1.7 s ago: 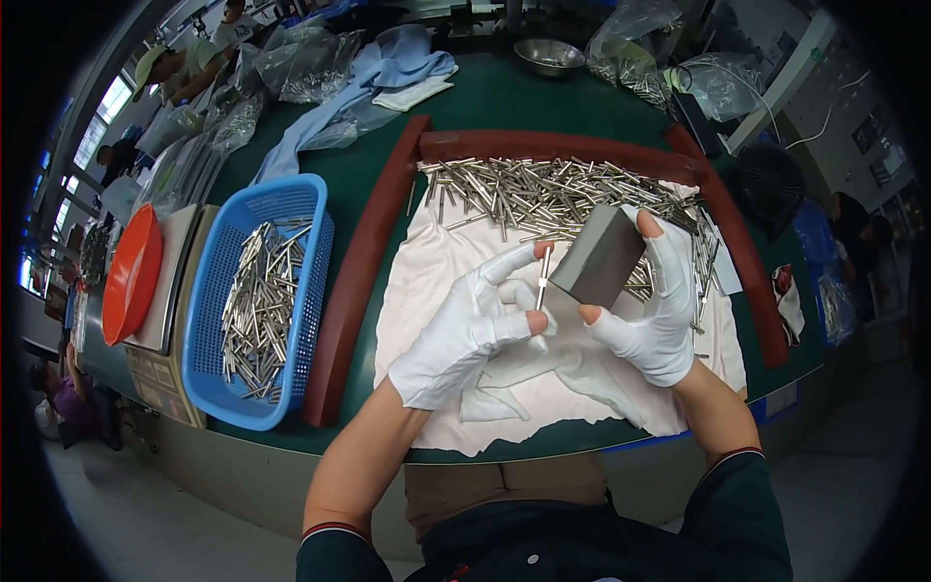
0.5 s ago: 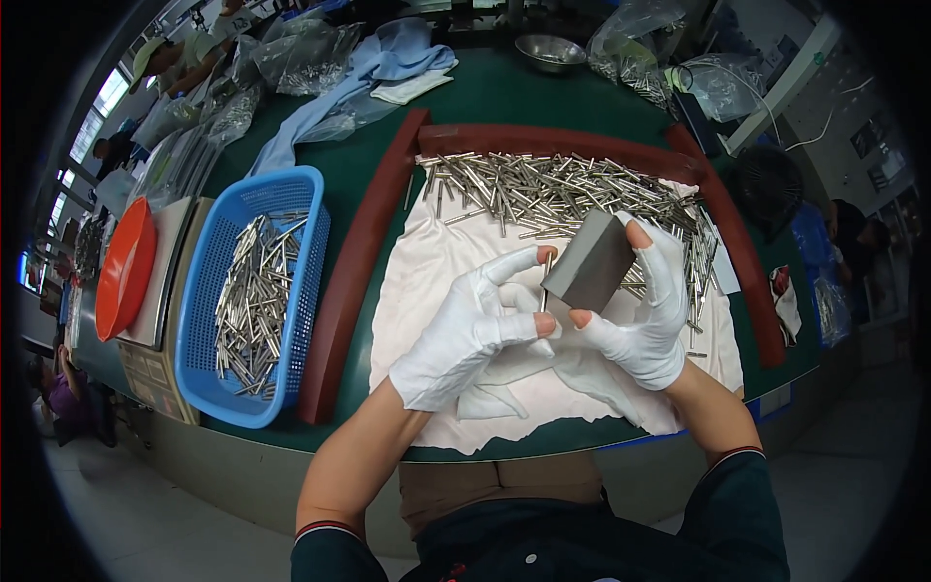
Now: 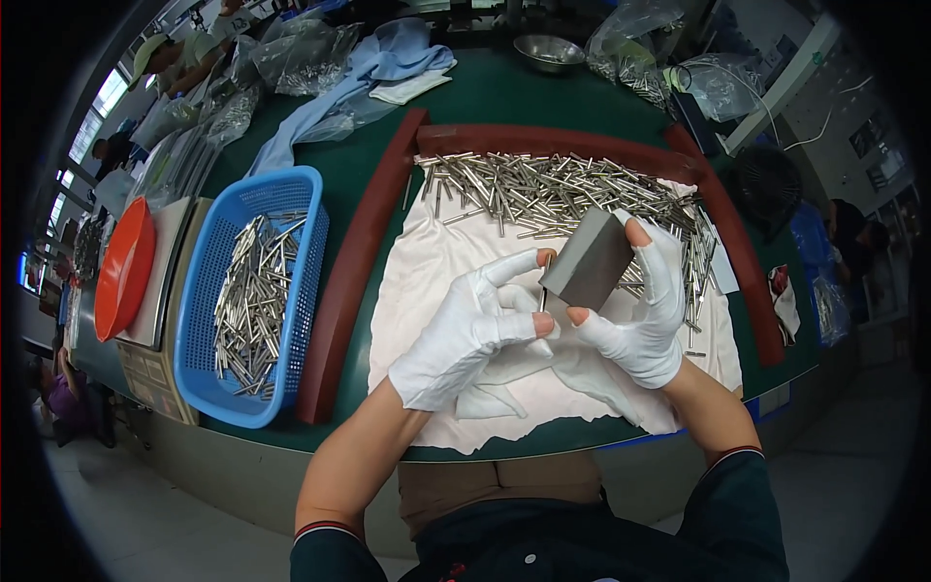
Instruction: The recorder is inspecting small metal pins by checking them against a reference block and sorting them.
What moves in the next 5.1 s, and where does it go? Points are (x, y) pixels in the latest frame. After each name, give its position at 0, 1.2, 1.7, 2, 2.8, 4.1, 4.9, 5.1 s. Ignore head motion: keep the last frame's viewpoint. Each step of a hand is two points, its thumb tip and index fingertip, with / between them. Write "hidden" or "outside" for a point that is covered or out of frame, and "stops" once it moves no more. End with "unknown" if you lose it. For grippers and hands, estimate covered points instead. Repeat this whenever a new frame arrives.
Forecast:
gray rectangular reference block: (588, 260) (603, 243) (585, 257) (573, 260) (564, 270) (569, 261) (581, 256) (611, 234)
small silver metal pin: (545, 285) (531, 268) (533, 272) hidden hidden (541, 289) (537, 280) (533, 277)
left hand: (550, 325)/(548, 259) (533, 304)/(527, 244) (540, 306)/(534, 242) (559, 321)/(544, 257) (557, 339)/(549, 267) (556, 333)/(543, 257) (549, 326)/(535, 248) (542, 327)/(525, 245)
right hand: (560, 309)/(618, 212) (578, 291)/(641, 203) (569, 301)/(621, 221) (561, 307)/(603, 226) (559, 313)/(598, 233) (556, 309)/(604, 225) (563, 304)/(623, 217) (582, 284)/(657, 195)

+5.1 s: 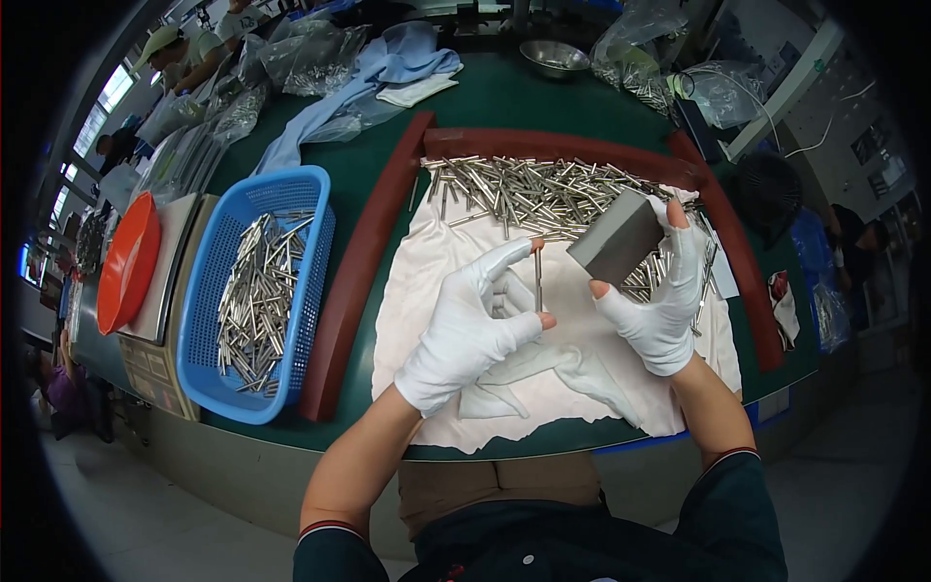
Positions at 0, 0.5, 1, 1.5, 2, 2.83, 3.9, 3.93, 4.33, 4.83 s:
gray rectangular reference block: (615, 239) (594, 254) (575, 258) (571, 262) (573, 268) (592, 251) (585, 251) (589, 248) (583, 254) (593, 251)
left hand: (547, 329)/(531, 249) (545, 326)/(531, 250) (549, 331)/(542, 261) (550, 339)/(550, 271) (557, 339)/(553, 270) (546, 319)/(532, 246) (545, 312)/(534, 244) stops
right hand: (586, 287)/(660, 201) (575, 297)/(638, 205) (568, 305)/(606, 212) (568, 313)/(593, 214) (569, 312)/(599, 219) (579, 296)/(632, 205) (577, 292)/(619, 212) (579, 290)/(622, 213) (573, 298)/(621, 214) (575, 300)/(626, 214)

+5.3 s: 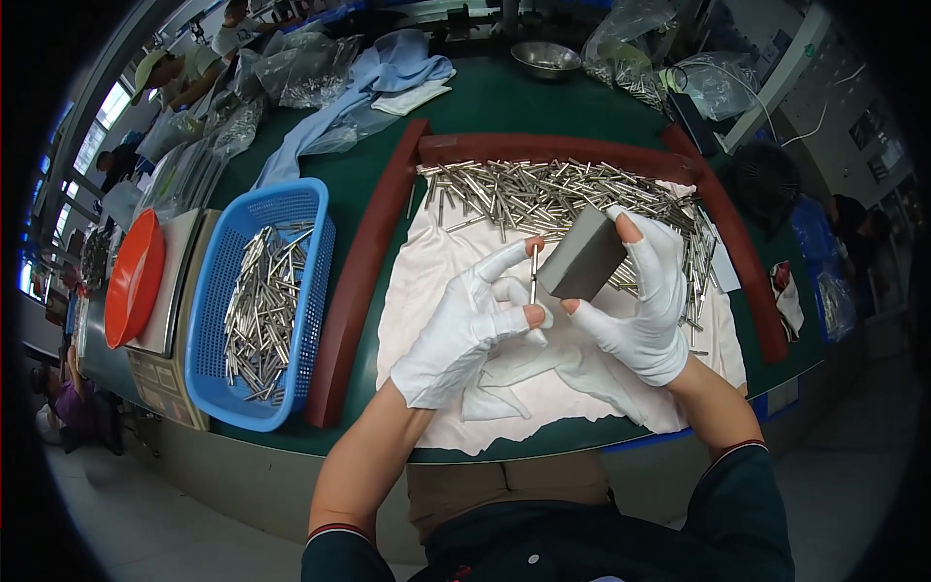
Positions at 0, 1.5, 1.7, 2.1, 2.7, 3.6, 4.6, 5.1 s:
right hand: (573, 300)/(613, 217) (571, 303)/(604, 232) (573, 302)/(605, 231) (575, 299)/(613, 226) (576, 300)/(616, 226) (574, 303)/(610, 223) (580, 307)/(605, 224) (581, 304)/(589, 223)

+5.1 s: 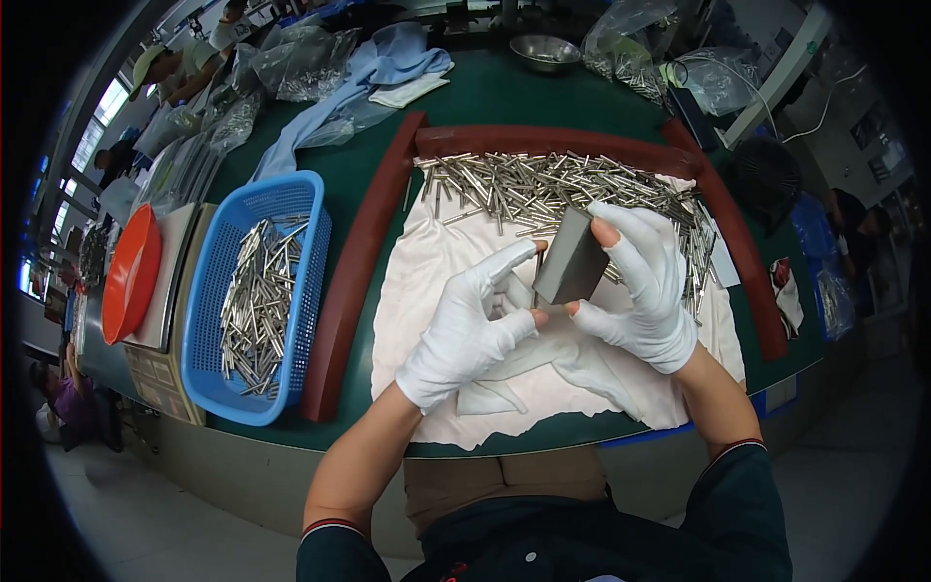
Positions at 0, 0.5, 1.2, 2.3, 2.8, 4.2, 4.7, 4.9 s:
gray rectangular reference block: (572, 258) (578, 256) (576, 263) (587, 220) (614, 217) (629, 208) stops
small silver metal pin: (537, 278) (537, 277) hidden (459, 244) (421, 249) hidden hidden hidden
left hand: (536, 321)/(533, 246) (537, 314)/(531, 237) (543, 324)/(544, 248) (439, 258)/(440, 231) (403, 234)/(397, 239) (232, 336)/(226, 327) (399, 240)/(403, 226) (434, 215)/(434, 214)
right hand: (579, 298)/(589, 217) (581, 298)/(598, 212) (583, 302)/(605, 222) (559, 255)/(616, 175) (603, 252)/(649, 181) (608, 241)/(662, 176) (606, 238)/(659, 173) (610, 231)/(661, 170)

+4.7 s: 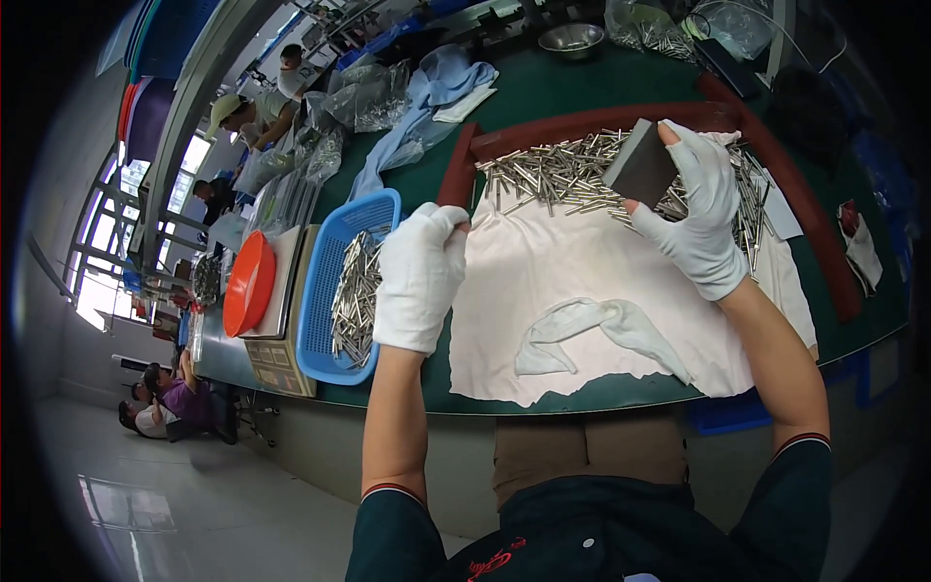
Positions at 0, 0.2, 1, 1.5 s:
left hand: (450, 234)/(452, 222) (491, 209)/(492, 209) (521, 194)/(522, 188) (536, 216)/(534, 211)
right hand: (631, 203)/(651, 126) (634, 195)/(651, 122) (654, 180)/(668, 120) (658, 181)/(666, 123)

